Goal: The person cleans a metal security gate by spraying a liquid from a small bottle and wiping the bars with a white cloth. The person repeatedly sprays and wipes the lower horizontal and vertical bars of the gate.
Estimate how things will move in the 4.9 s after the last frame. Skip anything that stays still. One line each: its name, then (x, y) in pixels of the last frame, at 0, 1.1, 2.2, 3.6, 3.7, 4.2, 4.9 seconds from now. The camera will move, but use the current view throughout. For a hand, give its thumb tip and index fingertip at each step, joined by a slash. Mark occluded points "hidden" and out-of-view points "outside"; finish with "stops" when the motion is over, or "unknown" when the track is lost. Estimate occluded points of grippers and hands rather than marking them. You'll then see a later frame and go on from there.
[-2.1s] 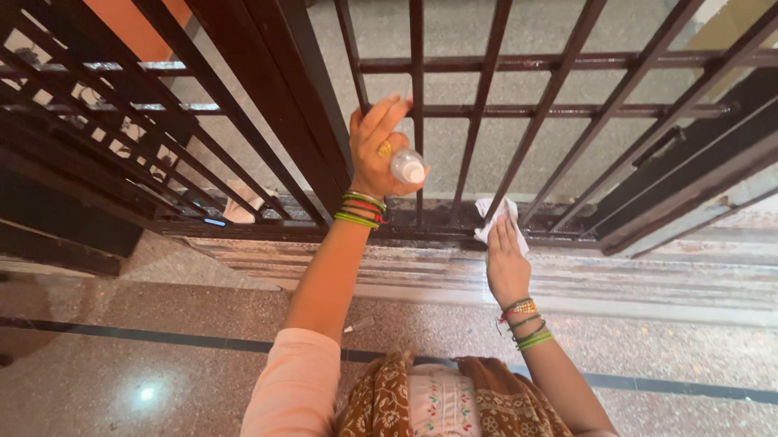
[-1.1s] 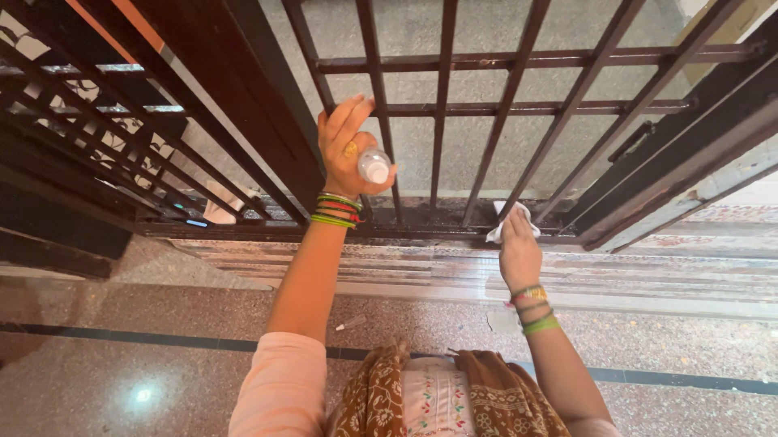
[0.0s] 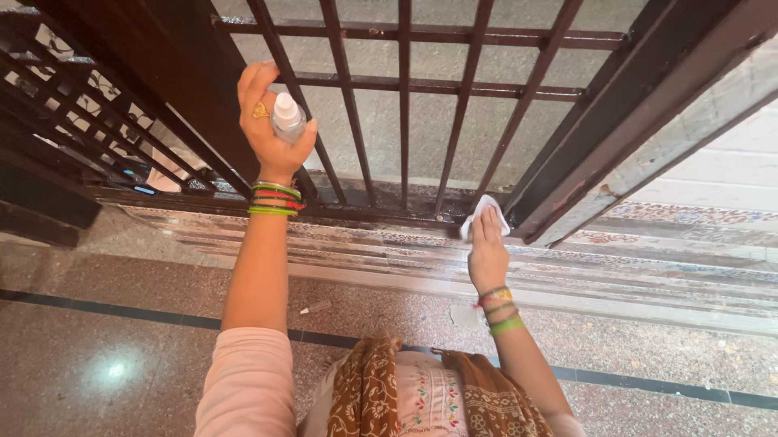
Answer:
small clear spray bottle: (287, 118) (286, 114) (300, 121) (293, 131) (293, 132) (292, 134) (314, 144)
white cloth: (484, 217) (542, 195) (490, 211) (584, 171) (568, 183) (534, 229) (512, 238)
left hand: (316, 115)/(289, 107) (318, 113)/(282, 109) (325, 120)/(292, 120) (326, 123)/(291, 121) (326, 123)/(291, 121) (322, 125)/(290, 124) (332, 136)/(303, 133)
right hand: (481, 236)/(479, 212) (531, 209)/(549, 181) (493, 211)/(503, 194) (545, 188)/(557, 175) (534, 199)/(546, 187) (511, 238)/(515, 220) (535, 233)/(538, 220)

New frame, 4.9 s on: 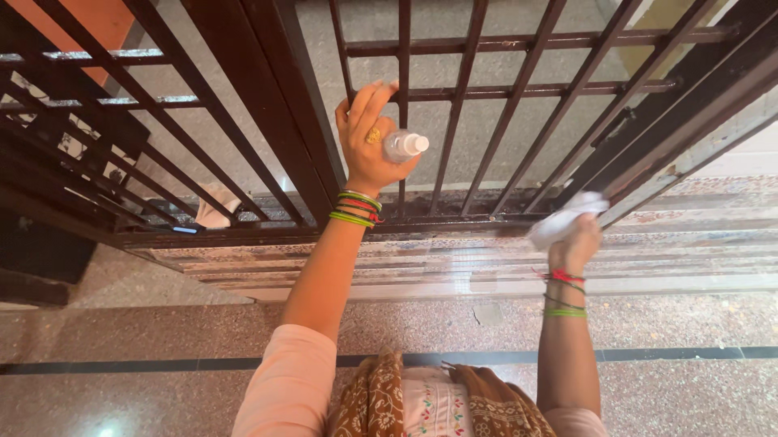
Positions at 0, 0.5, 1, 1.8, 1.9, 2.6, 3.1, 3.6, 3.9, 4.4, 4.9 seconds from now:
small clear spray bottle: (401, 146) (400, 144) (392, 146) (387, 146) (385, 146) (401, 145) (404, 144) (403, 147) (406, 145) (402, 145) (387, 146)
white cloth: (566, 218) (637, 110) (556, 187) (608, 100) (593, 116) (525, 192) (507, 195) (537, 137) (521, 165) (508, 223) (532, 205)
right hand: (591, 211)/(590, 198) (631, 129)/(663, 101) (558, 194)/(573, 177) (603, 110)/(591, 107) (595, 116)/(586, 113) (531, 190)/(536, 180) (510, 204)/(516, 187) (538, 140)/(536, 132) (515, 171)/(532, 157) (516, 229)/(514, 215) (528, 221)/(535, 201)

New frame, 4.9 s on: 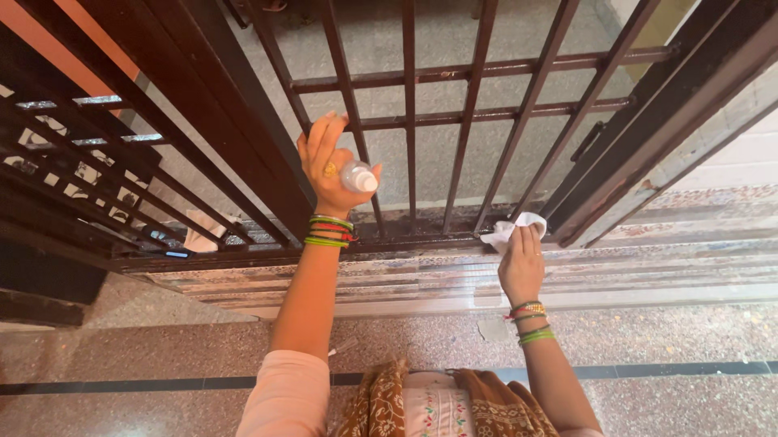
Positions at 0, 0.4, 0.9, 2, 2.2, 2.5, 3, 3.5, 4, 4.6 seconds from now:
white cloth: (515, 229) (515, 215) (514, 218) (481, 236) (486, 229) (487, 226) (468, 239) (460, 239) (453, 253) (441, 181)
right hand: (512, 245)/(518, 225) (515, 235)/(518, 210) (516, 236)/(519, 210) (476, 257)/(486, 224) (481, 245)/(485, 224) (487, 243)/(483, 223) (469, 257)/(463, 239) (459, 255)/(454, 230) (452, 246)/(453, 237) (451, 163)/(449, 152)

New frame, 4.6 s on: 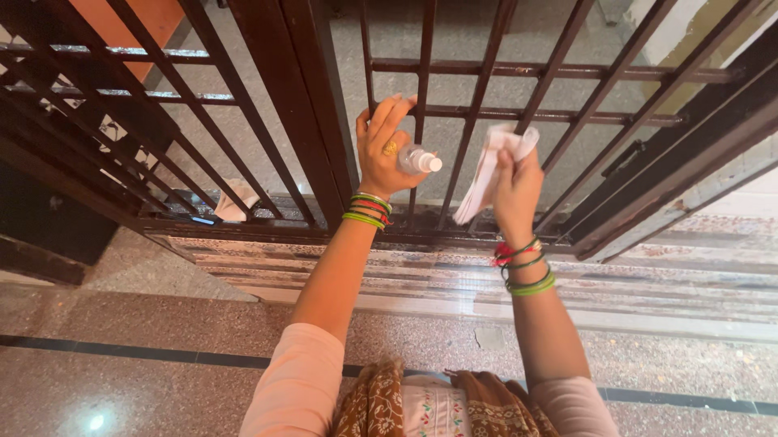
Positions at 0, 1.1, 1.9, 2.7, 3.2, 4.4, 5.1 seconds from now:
small clear spray bottle: (417, 160) (308, 118) (288, 134) (290, 142) (290, 142) (387, 141) (383, 148)
white cloth: (494, 168) (462, 157) (418, 240) (385, 226) (383, 226) (518, 218) (397, 214)
left hand: (435, 150)/(404, 148) (338, 141)/(317, 98) (306, 137)/(295, 129) (310, 147)/(303, 138) (306, 147)/(308, 135) (402, 144)/(371, 135) (402, 146)/(369, 139)
right hand: (506, 150)/(505, 139) (477, 154)/(475, 144) (425, 241)/(425, 232) (393, 220)/(396, 210) (385, 246)/(383, 227) (496, 236)/(515, 215) (384, 241)/(389, 205)

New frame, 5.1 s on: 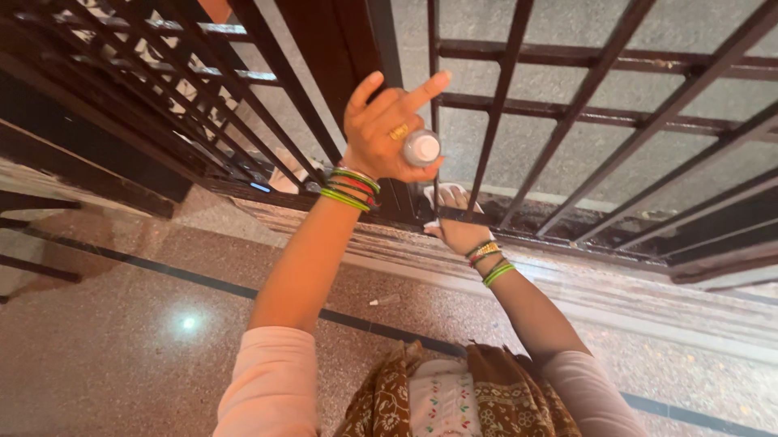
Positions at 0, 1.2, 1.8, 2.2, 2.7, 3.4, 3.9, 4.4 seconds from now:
small clear spray bottle: (421, 148) (406, 155) (407, 146) (401, 140) (394, 136) (382, 132) stops
white cloth: (445, 204) (451, 204) (512, 215) (601, 242) (681, 268) (673, 254) (673, 248) (673, 247)
left hand: (443, 147)/(405, 136) (431, 149)/(387, 142) (436, 145)/(392, 132) (436, 137)/(390, 126) (428, 135)/(385, 119) (417, 132)/(370, 117) (418, 129)/(370, 114) (422, 131)/(376, 110)
right hand: (427, 232)/(436, 193) (431, 232)/(441, 192) (494, 241)/(511, 204) (606, 267)/(606, 242) (660, 287)/(675, 274) (649, 279)/(659, 269) (650, 273)/(666, 248) (654, 269)/(667, 249)

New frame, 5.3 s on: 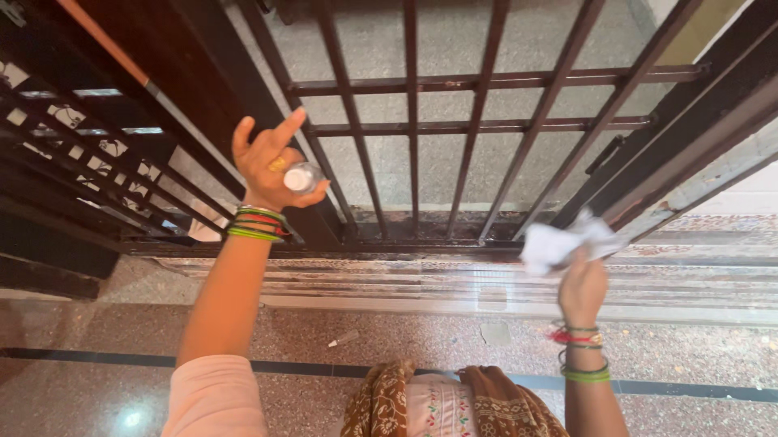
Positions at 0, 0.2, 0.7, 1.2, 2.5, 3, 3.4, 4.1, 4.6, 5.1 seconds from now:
small clear spray bottle: (303, 177) (313, 175) (320, 178) (321, 177) (314, 181) (319, 181) (320, 183) (332, 185) stops
white cloth: (566, 243) (626, 180) (627, 156) (548, 225) (513, 229) (555, 163) (510, 190) (500, 206) (469, 203) (432, 247)
left hand: (329, 173)/(293, 169) (340, 169)/(301, 169) (345, 172)/(305, 171) (345, 173)/(306, 172) (339, 177)/(300, 174) (341, 178)/(302, 175) (342, 178)/(304, 178) (346, 180)/(318, 174) stops
right hand: (580, 247)/(577, 256) (636, 190)/(629, 185) (635, 157)/(652, 139) (558, 223)/(566, 216) (525, 234)/(526, 226) (555, 174)/(551, 164) (516, 190)/(511, 182) (497, 211)/(506, 196) (472, 198)/(476, 192) (434, 252)/(440, 238)

